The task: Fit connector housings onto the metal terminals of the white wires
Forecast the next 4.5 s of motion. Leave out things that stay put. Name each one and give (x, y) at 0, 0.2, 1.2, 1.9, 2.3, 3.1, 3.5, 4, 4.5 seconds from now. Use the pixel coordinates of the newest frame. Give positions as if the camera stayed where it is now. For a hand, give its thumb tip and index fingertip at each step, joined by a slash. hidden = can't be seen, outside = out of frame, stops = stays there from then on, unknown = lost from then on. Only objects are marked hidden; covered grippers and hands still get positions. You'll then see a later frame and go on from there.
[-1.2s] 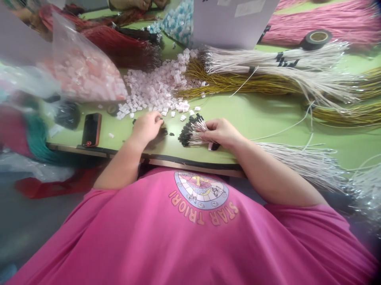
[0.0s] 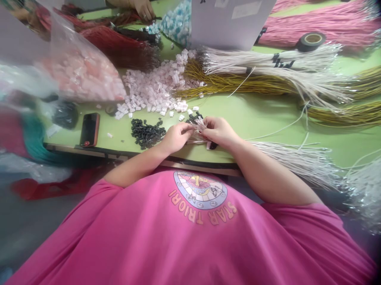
left hand: (193, 132)/(197, 131) (193, 133)/(195, 130) (190, 135)/(190, 132) (194, 137)/(195, 135) (185, 137)/(186, 136) (196, 131)/(196, 134) (192, 134)/(192, 134) (163, 124)/(160, 122) (186, 134)/(187, 132)
right hand: (201, 134)/(201, 131) (202, 136)/(199, 131) (200, 136)/(202, 136) (198, 136)/(201, 138) (201, 132)/(200, 133) (205, 133)/(204, 132) (202, 135)/(206, 137) stops

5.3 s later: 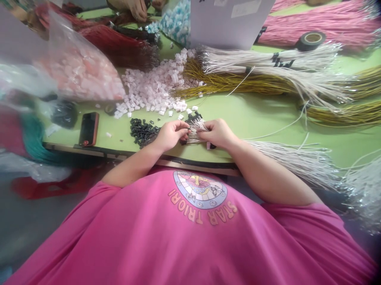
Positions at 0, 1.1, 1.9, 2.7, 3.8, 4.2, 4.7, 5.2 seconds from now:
left hand: (190, 131)/(189, 129) (190, 135)/(193, 134) (149, 123)/(152, 121) (193, 135)/(193, 132) (198, 138)/(197, 134) (200, 139)/(199, 134) (183, 138)/(184, 136) (145, 121)/(145, 121)

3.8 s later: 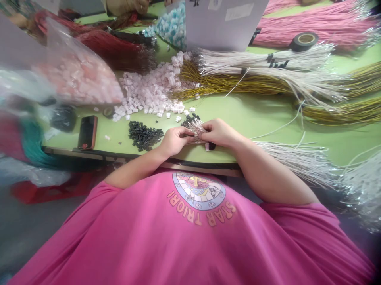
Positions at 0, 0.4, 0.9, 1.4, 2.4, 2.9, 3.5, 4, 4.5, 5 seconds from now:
left hand: (195, 139)/(195, 135) (198, 140)/(197, 135) (181, 139)/(182, 137) (143, 123)/(144, 123) (187, 137)/(188, 133) (189, 138)/(191, 135) (186, 140)/(191, 136) (133, 124)/(136, 120) (147, 125)/(149, 122) (150, 123)/(149, 119)

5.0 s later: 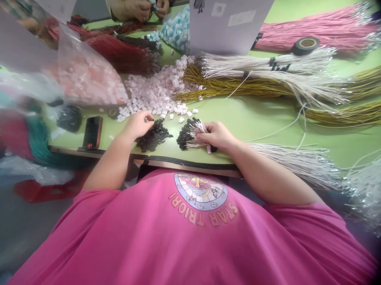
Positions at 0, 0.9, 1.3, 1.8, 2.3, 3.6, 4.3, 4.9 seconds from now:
left hand: (154, 124)/(153, 120) (189, 134)/(189, 131) (191, 139)/(192, 136) (151, 123)/(148, 122) (185, 137)/(187, 135) (191, 137)/(193, 135) (156, 121)/(154, 120) (177, 134)/(178, 132)

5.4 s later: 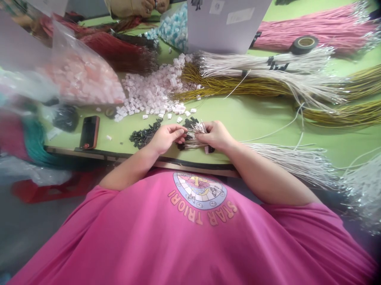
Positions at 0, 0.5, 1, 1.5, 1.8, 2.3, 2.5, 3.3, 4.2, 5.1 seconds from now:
small black connector housing: (185, 131) (188, 137) (189, 138) hidden hidden hidden hidden hidden hidden hidden
small black connector housing: hidden hidden hidden hidden hidden hidden hidden hidden (161, 120) (185, 135)
left hand: (186, 131)/(187, 131) (187, 139)/(190, 136) (188, 139)/(191, 137) (151, 127)/(152, 126) (160, 126)/(163, 123) (185, 131)/(184, 128) (185, 130)/(187, 130) (190, 134)/(190, 132) (160, 123)/(157, 120) (189, 138)/(185, 135)

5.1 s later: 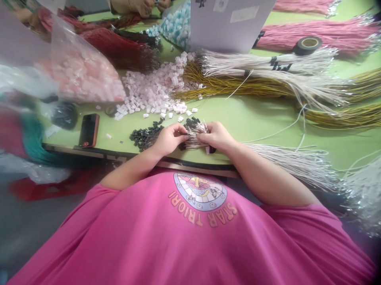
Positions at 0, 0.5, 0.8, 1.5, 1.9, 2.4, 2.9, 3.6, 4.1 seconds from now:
left hand: (190, 137)/(186, 135) (190, 138)/(185, 135) (190, 138)/(186, 135) (186, 137)/(185, 134) (187, 137)/(185, 135) (187, 137)/(185, 135) (190, 139)/(188, 138) (183, 140)/(182, 138) (162, 119)/(161, 119)

